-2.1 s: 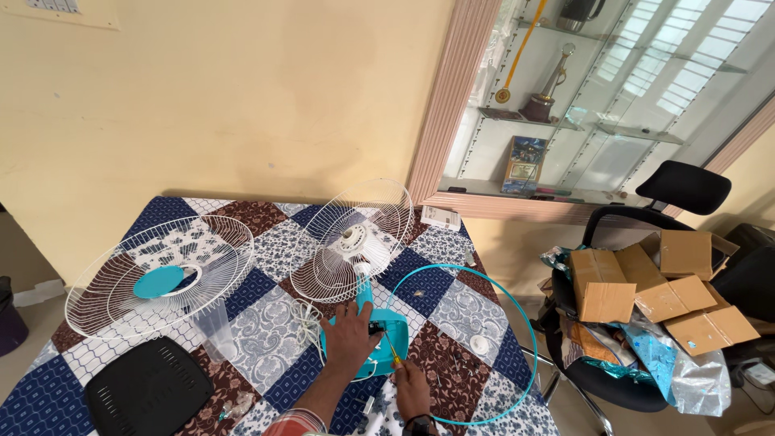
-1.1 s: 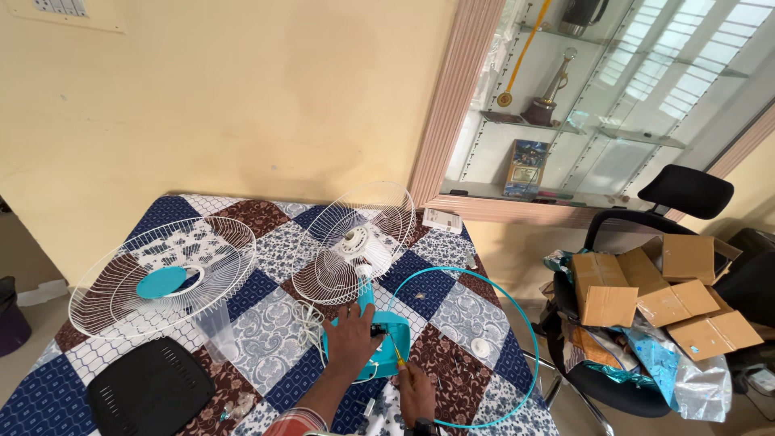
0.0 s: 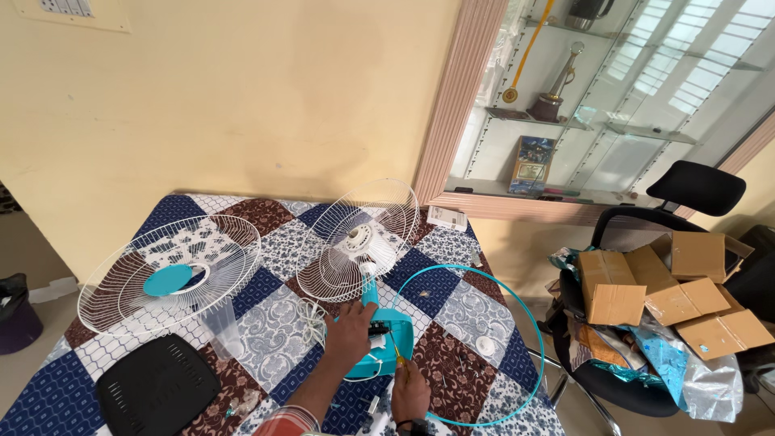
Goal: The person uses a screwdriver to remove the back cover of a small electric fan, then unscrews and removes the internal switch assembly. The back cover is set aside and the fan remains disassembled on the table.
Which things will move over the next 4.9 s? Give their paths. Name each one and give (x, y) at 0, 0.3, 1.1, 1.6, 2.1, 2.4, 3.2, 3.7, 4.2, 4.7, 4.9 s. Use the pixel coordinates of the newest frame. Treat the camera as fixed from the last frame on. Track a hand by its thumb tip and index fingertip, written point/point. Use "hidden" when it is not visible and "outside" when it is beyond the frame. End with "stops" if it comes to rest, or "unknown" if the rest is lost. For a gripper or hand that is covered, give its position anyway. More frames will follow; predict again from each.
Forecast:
right hand: (401, 364)/(404, 360) (402, 364)/(407, 355) (399, 358)/(386, 357) (400, 355)/(396, 357) (398, 359)/(389, 359) (398, 357)/(388, 358) (396, 358)/(389, 357) (392, 360)/(393, 353) (391, 357)/(399, 345) (394, 363)/(387, 367) (390, 363)/(384, 364)

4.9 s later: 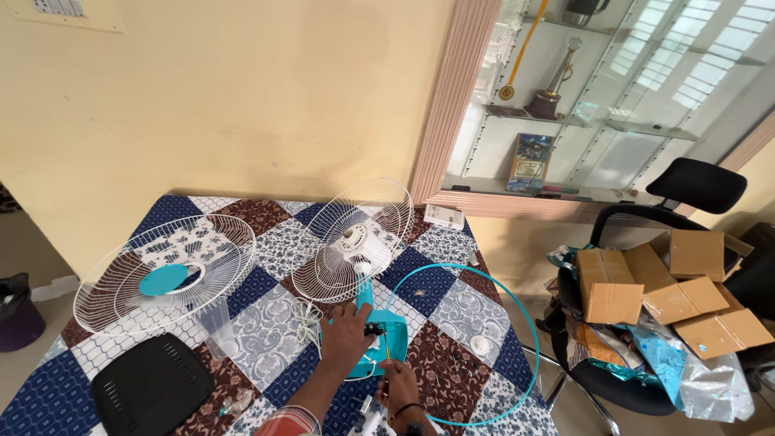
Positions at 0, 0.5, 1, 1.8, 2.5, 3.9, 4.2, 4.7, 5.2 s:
yellow-handled screwdriver: (389, 356) (385, 359) (383, 358) (396, 353) (390, 352) (395, 371) (393, 370) (398, 364) (402, 363)
left hand: (372, 339)/(366, 310) (368, 338)/(370, 306) (357, 336)/(362, 299) (348, 340)/(346, 304) (345, 358)/(339, 348) (398, 352)/(395, 359) (397, 350)/(396, 357) (396, 354)/(394, 369) (402, 357)/(396, 366)
right hand: (387, 363)/(380, 364) (374, 359)/(379, 362) (379, 365)/(375, 358) (390, 364)/(397, 346) (387, 360)/(390, 354) (411, 370)/(392, 379) (399, 371)/(386, 375) (400, 378)/(401, 379) (400, 370)/(410, 374)

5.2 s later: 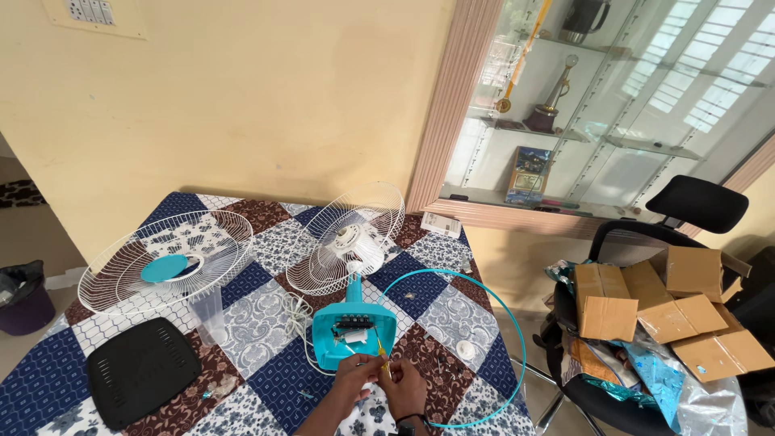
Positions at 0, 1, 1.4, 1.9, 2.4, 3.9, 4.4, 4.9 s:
left hand: (384, 356)/(378, 365) (389, 354)/(390, 358) (384, 354)/(387, 360) (370, 350)/(371, 350) (384, 355)/(380, 357) (372, 352)/(369, 358) stops
right hand: (381, 369)/(390, 373) (416, 369)/(399, 382) (392, 366)/(378, 381) (376, 370)/(372, 381) (375, 377)/(389, 376) (383, 367)/(383, 372) (369, 380)/(382, 374) (390, 372)/(376, 379)

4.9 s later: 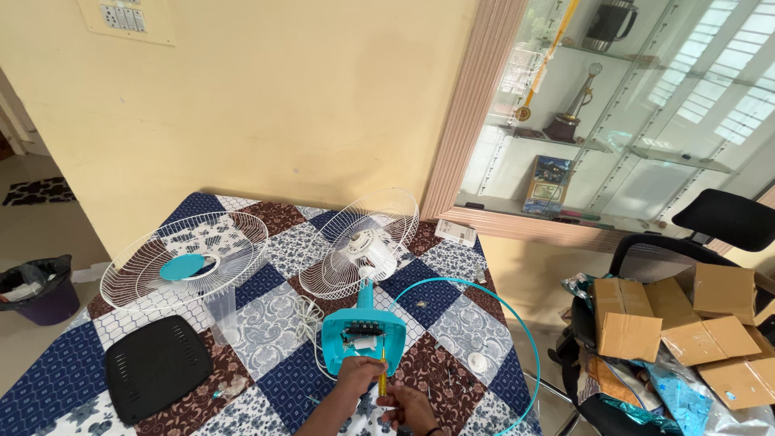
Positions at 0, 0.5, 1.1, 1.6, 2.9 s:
left hand: (386, 365)/(384, 369) (369, 337)/(364, 333) (373, 344)/(371, 308) stops
right hand: (399, 382)/(385, 389) (391, 377)/(378, 385) (386, 382)/(394, 390) (395, 388)/(407, 376) (403, 382)/(386, 392)

